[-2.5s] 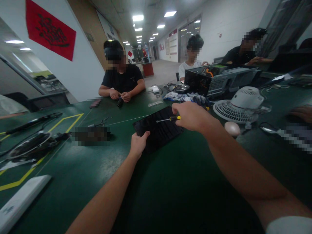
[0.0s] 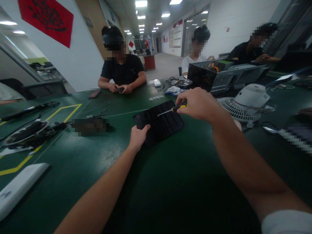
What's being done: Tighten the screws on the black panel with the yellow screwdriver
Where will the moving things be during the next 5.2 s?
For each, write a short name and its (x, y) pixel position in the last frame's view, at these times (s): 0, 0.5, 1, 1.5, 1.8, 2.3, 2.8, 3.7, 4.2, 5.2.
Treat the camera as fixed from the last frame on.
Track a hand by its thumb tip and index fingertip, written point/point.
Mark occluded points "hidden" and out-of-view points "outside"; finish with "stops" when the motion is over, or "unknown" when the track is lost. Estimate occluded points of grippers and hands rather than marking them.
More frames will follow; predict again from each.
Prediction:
right hand: (180, 110)/(176, 105) (179, 110)/(178, 106) (179, 110)/(178, 105) (180, 109)/(175, 105) (178, 110)/(177, 106) (180, 115)/(184, 112) (184, 109)/(184, 106) (180, 110)/(177, 106) stops

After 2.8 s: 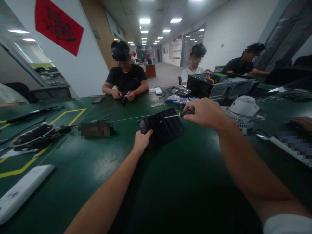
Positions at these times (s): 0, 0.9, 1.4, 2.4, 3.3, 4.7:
right hand: (185, 116)/(185, 114) (181, 117)/(178, 114) (180, 118)/(177, 114) (181, 116)/(178, 114) (179, 117)/(183, 119) (184, 119)/(181, 116)

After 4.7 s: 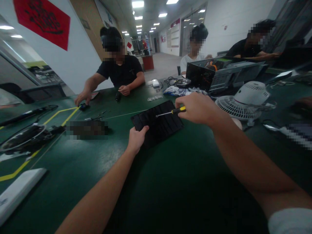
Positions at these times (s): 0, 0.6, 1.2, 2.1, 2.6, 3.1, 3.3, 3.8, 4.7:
right hand: (182, 113)/(178, 110) (179, 112)/(179, 112) (181, 112)/(179, 108) (179, 112)/(177, 109) (178, 112)/(177, 109) (177, 113)/(177, 111) (177, 113)/(178, 111) (178, 114)/(182, 115) (176, 115)/(181, 119)

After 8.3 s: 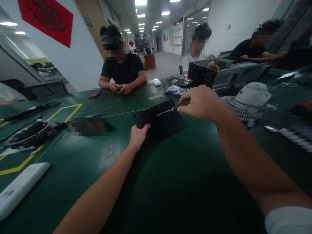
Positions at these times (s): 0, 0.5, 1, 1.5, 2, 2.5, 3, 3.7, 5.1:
right hand: (178, 108)/(178, 106) (177, 108)/(178, 106) (178, 117)/(180, 111) (181, 107)/(180, 103) (178, 106)/(180, 106) (179, 106)/(179, 107) (177, 107)/(177, 109) (179, 111)/(177, 109) (180, 109)/(176, 105)

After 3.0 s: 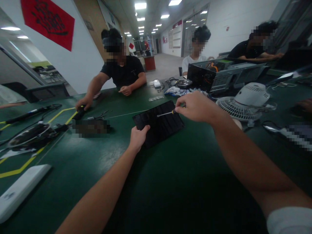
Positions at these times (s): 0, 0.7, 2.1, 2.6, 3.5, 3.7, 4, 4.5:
right hand: (176, 108)/(176, 111) (179, 112)/(177, 110) (179, 110)/(176, 107) (178, 110)/(176, 107) (182, 110)/(183, 106) (181, 109)/(182, 106) (181, 109)/(180, 105) (180, 110)/(177, 106)

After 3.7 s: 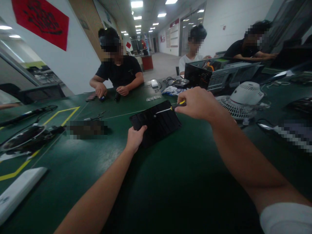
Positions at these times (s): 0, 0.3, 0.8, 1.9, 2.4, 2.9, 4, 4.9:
right hand: (177, 109)/(178, 106) (177, 109)/(176, 105) (177, 110)/(174, 106) (175, 111)/(174, 107) (176, 111)/(175, 108) (176, 111)/(174, 109) (177, 111)/(172, 108) (173, 110)/(179, 113)

